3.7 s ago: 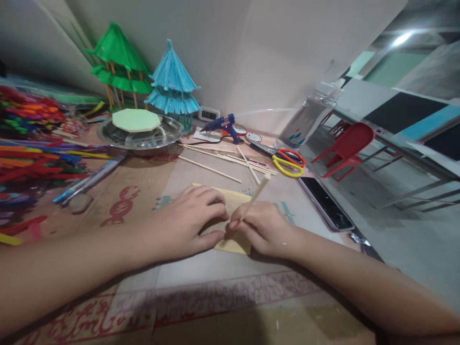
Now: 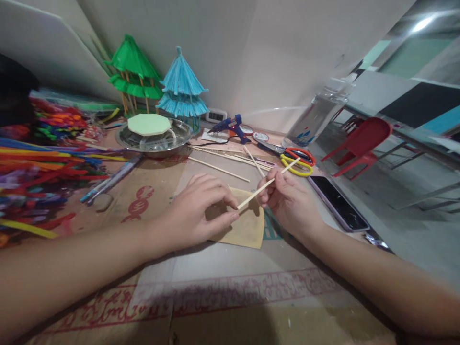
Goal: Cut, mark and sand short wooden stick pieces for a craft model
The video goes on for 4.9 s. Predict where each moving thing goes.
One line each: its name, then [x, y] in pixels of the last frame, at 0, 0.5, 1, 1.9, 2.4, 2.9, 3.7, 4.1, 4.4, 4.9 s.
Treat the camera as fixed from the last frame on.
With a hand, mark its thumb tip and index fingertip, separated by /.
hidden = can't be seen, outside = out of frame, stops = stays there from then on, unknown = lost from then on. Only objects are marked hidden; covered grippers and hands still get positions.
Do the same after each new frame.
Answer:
thin wooden stick: [267, 184] [294, 167] [277, 181] [258, 200] [250, 207] [262, 187] [277, 171] [259, 187] stops
left hand: [238, 213]/[234, 212] [237, 220]/[234, 216] [232, 229]/[235, 209] [232, 229]/[232, 213] [231, 228]/[233, 213] [231, 228]/[232, 211] [231, 228]/[232, 207] [238, 214]/[239, 215] stops
right hand: [274, 170]/[271, 181] [273, 186]/[264, 201] [250, 213]/[247, 227] [247, 215]/[242, 227] [243, 222]/[241, 234] [244, 215]/[241, 226] [251, 193]/[250, 204] [256, 187]/[252, 196] [254, 190]/[251, 197] [255, 195]/[251, 198]

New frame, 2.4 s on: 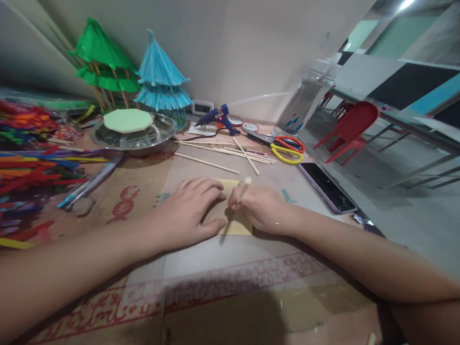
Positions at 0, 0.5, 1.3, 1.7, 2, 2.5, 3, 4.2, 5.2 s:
thin wooden stick: [239, 198] [251, 177] [264, 160] [246, 178] [246, 177] [246, 177] [256, 167] [241, 137] [201, 171]
left hand: [223, 220]/[224, 206] [223, 221]/[223, 204] [223, 221]/[223, 200] [227, 207]/[229, 208] [229, 210]/[227, 212] [228, 207]/[228, 209] [224, 207]/[227, 210] [221, 201]/[224, 203] [211, 167]/[206, 184]
right hand: [233, 214]/[232, 226] [233, 207]/[232, 218] [239, 184]/[239, 195] [242, 178]/[241, 187] [240, 180]/[239, 188] [241, 186]/[239, 190] [246, 175]/[245, 187] [261, 158]/[261, 169] [257, 162]/[255, 154]

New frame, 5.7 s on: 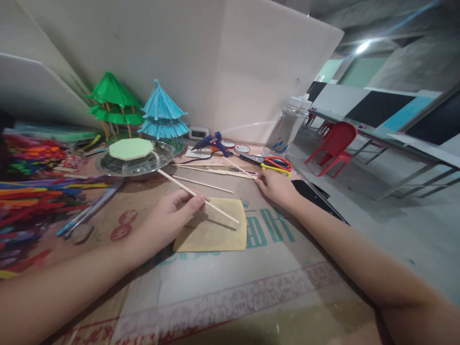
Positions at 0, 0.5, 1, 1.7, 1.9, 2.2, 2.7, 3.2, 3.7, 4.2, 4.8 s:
thin wooden stick: [198, 196] [192, 190] [232, 194] [236, 194] [239, 193] [242, 191] [252, 173] [256, 199] [250, 197] [247, 197] [262, 172]
yellow sandpaper sheet: [213, 225] [213, 225] [207, 232] [207, 229] [207, 229] [207, 229] [208, 228] [210, 229] [211, 229] [211, 228] [214, 240]
left hand: [208, 196]/[202, 208] [198, 180]/[192, 197] [216, 213]/[217, 221] [223, 227]/[219, 231] [224, 227]/[220, 231] [223, 228]/[222, 231] [210, 230]/[215, 215] [215, 241]/[220, 220] [215, 240]/[219, 222] [215, 240]/[218, 222] [219, 251]/[224, 231]
right hand: [257, 180]/[259, 181] [255, 177]/[254, 178] [214, 227]/[222, 237] [226, 204]/[229, 211] [228, 207]/[230, 212] [229, 210]/[229, 216] [229, 213]/[231, 216] [223, 236]/[227, 245] [226, 233]/[226, 244] [226, 231]/[225, 241] [237, 198]/[240, 206]

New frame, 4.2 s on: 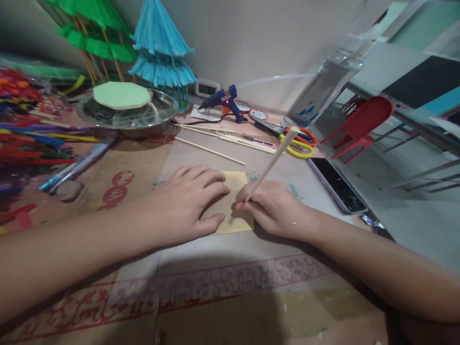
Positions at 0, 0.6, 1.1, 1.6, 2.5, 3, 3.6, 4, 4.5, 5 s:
thin wooden stick: [267, 170] [293, 140] [268, 153] [264, 158] [259, 157] [258, 154] [262, 148] [259, 157] [259, 155] [256, 150]
yellow sandpaper sheet: [218, 201] [222, 214] stops
left hand: [223, 214]/[227, 195] [226, 226]/[232, 206] stops
right hand: [237, 206]/[235, 216] [253, 171]/[255, 180] [246, 182]/[246, 190] [245, 183]/[243, 191] [243, 184]/[241, 192] [244, 182]/[242, 191] [245, 181]/[243, 191] [241, 184]/[240, 193] stops

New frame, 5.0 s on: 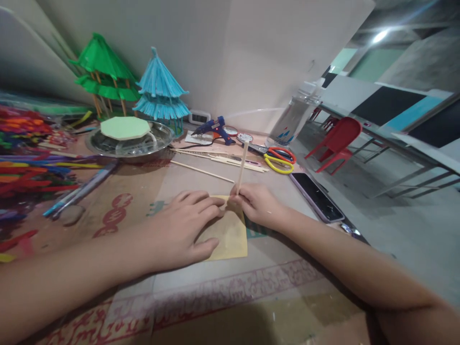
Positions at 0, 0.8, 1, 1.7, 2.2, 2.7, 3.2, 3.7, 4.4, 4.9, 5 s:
thin wooden stick: [241, 170] [260, 170] [256, 150] [239, 166] [239, 166] [239, 166] [239, 166] [239, 166] [239, 166] hidden hidden
thin wooden stick: [203, 172] [203, 172] [203, 172] [203, 172] [223, 148] [239, 178] [234, 182] [206, 183] [217, 136] [212, 124] [204, 112]
scissors with red and yellow handles: [268, 155] [268, 155] [268, 155] [268, 155] [268, 155] [268, 155] [268, 155] [270, 156] [270, 154] [265, 170] [267, 173]
left hand: [216, 239]/[222, 219] [214, 240]/[222, 219] [214, 241]/[222, 221] [215, 239]/[223, 220] [215, 242]/[222, 220] [220, 215]/[219, 215] [221, 224]/[230, 214] [205, 187]/[211, 181] [217, 133]/[223, 160] [217, 131]/[221, 143] [205, 117]/[218, 127]
right hand: [230, 201]/[229, 208] [251, 166]/[256, 185] [250, 167]/[255, 186] [241, 178]/[238, 175] [229, 172]/[228, 173] [230, 188]/[228, 196] [223, 197]/[223, 204] [274, 160]/[272, 148] [276, 158]/[275, 144] [242, 179]/[237, 167] [247, 199]/[231, 173]

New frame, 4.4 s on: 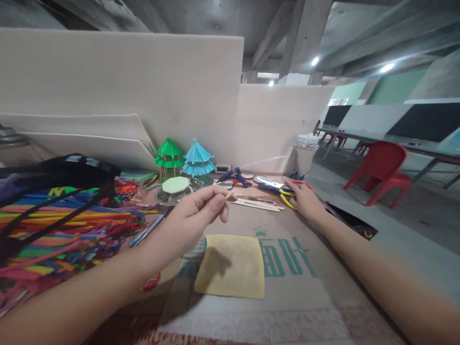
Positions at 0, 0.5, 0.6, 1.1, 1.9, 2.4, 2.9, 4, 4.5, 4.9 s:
thin wooden stick: [226, 196] [218, 194] [214, 189] [213, 193] [215, 196] [215, 196] [213, 193] [211, 192] [211, 196] [207, 192]
scissors with red and yellow handles: [283, 193] [257, 212] [256, 214] [252, 225] [252, 227] [255, 225] [256, 227] hidden hidden hidden
left hand: [225, 195]/[231, 207] [223, 196]/[228, 199] [218, 191]/[225, 192] [216, 199]/[221, 201] [211, 202]/[213, 206] [214, 202]/[220, 202] [210, 196]/[219, 201] [213, 198]/[219, 196] [213, 199]/[214, 204] [210, 199]/[213, 202]
right hand: [290, 196]/[286, 183] [244, 218]/[243, 210] [244, 230]/[239, 214] [245, 248]/[234, 219] [247, 248]/[235, 221] [235, 239]/[243, 227] [240, 246]/[235, 219] unknown

